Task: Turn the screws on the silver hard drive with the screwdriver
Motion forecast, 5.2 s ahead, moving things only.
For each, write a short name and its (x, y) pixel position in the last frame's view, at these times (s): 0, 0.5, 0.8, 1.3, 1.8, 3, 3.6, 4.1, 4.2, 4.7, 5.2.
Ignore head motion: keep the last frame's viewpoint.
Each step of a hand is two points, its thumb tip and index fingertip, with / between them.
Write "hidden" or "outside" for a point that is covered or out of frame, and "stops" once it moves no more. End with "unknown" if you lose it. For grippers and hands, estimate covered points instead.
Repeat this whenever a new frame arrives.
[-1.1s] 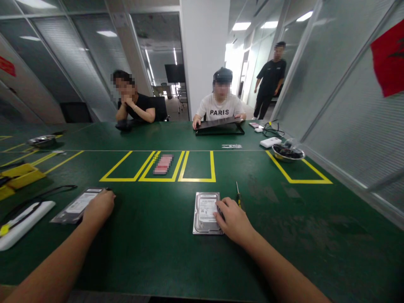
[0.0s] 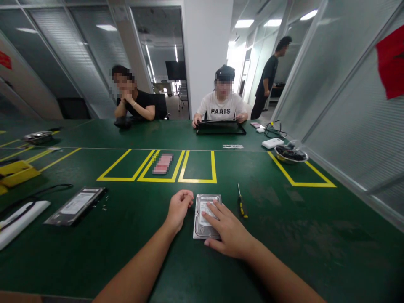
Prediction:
yellow and black screwdriver: (241, 205) (241, 205) (241, 205) (241, 205) (241, 205) (241, 205) (241, 205) (241, 205) (241, 205) (241, 205) (240, 196)

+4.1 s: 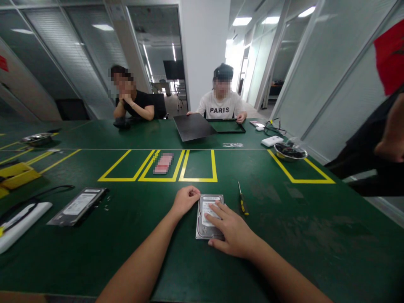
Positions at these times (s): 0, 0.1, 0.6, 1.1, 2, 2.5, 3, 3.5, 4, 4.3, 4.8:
yellow and black screwdriver: (242, 202) (242, 202) (242, 202) (241, 193) (249, 185) (220, 168) (206, 174) (204, 176) stops
left hand: (199, 195)/(200, 195) (199, 195)/(199, 195) (199, 195)/(200, 195) (198, 196)/(200, 193) (198, 196)/(199, 195) (198, 196)/(199, 195) (197, 196)/(199, 196) (197, 196)/(199, 195) (197, 196)/(199, 195) (197, 196)/(199, 195) (205, 202)/(200, 198)
right hand: (213, 246)/(205, 215) (213, 246)/(206, 215) (214, 244)/(207, 215) (236, 202)/(238, 202) (246, 184)/(248, 183) (220, 165)/(220, 157) (205, 171)/(206, 167) (203, 172)/(204, 169) (203, 172)/(204, 169) (201, 174)/(201, 171) (198, 176)/(198, 172)

